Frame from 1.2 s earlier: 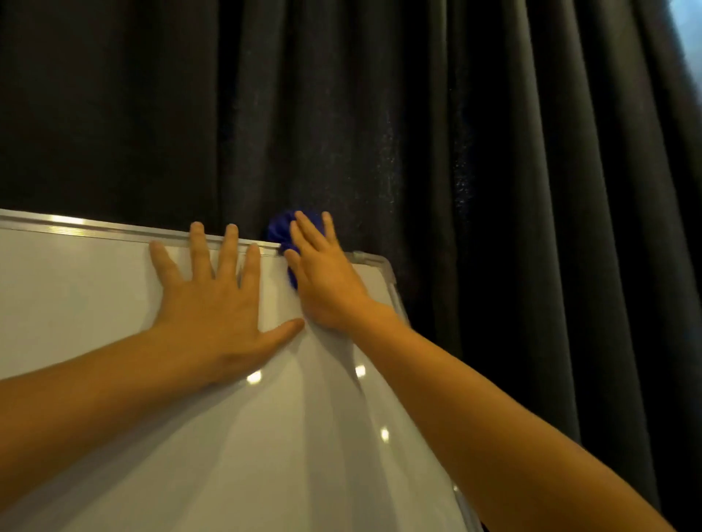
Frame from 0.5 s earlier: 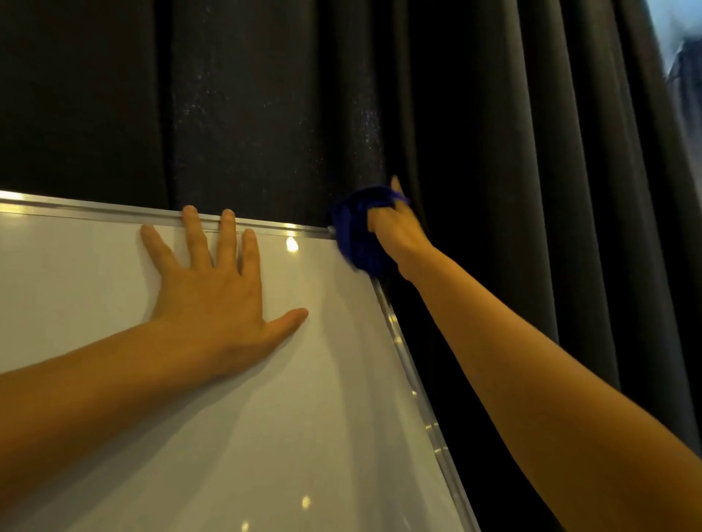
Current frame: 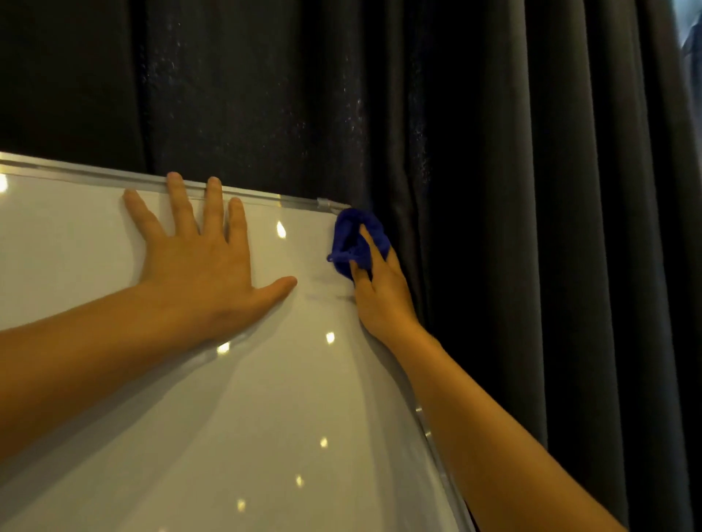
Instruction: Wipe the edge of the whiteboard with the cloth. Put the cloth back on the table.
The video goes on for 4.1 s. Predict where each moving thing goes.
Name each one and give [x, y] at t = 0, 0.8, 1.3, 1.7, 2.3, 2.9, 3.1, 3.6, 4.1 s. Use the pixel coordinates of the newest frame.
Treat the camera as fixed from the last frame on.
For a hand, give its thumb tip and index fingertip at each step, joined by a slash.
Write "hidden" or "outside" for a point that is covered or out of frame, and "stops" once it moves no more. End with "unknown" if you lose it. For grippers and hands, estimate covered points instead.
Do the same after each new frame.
blue cloth: [356, 241] [443, 416] outside hidden hidden outside outside outside outside
left hand: [292, 271]/[232, 189] [358, 329]/[310, 252] outside unknown
right hand: [354, 259]/[366, 225] [442, 435]/[429, 421] outside unknown

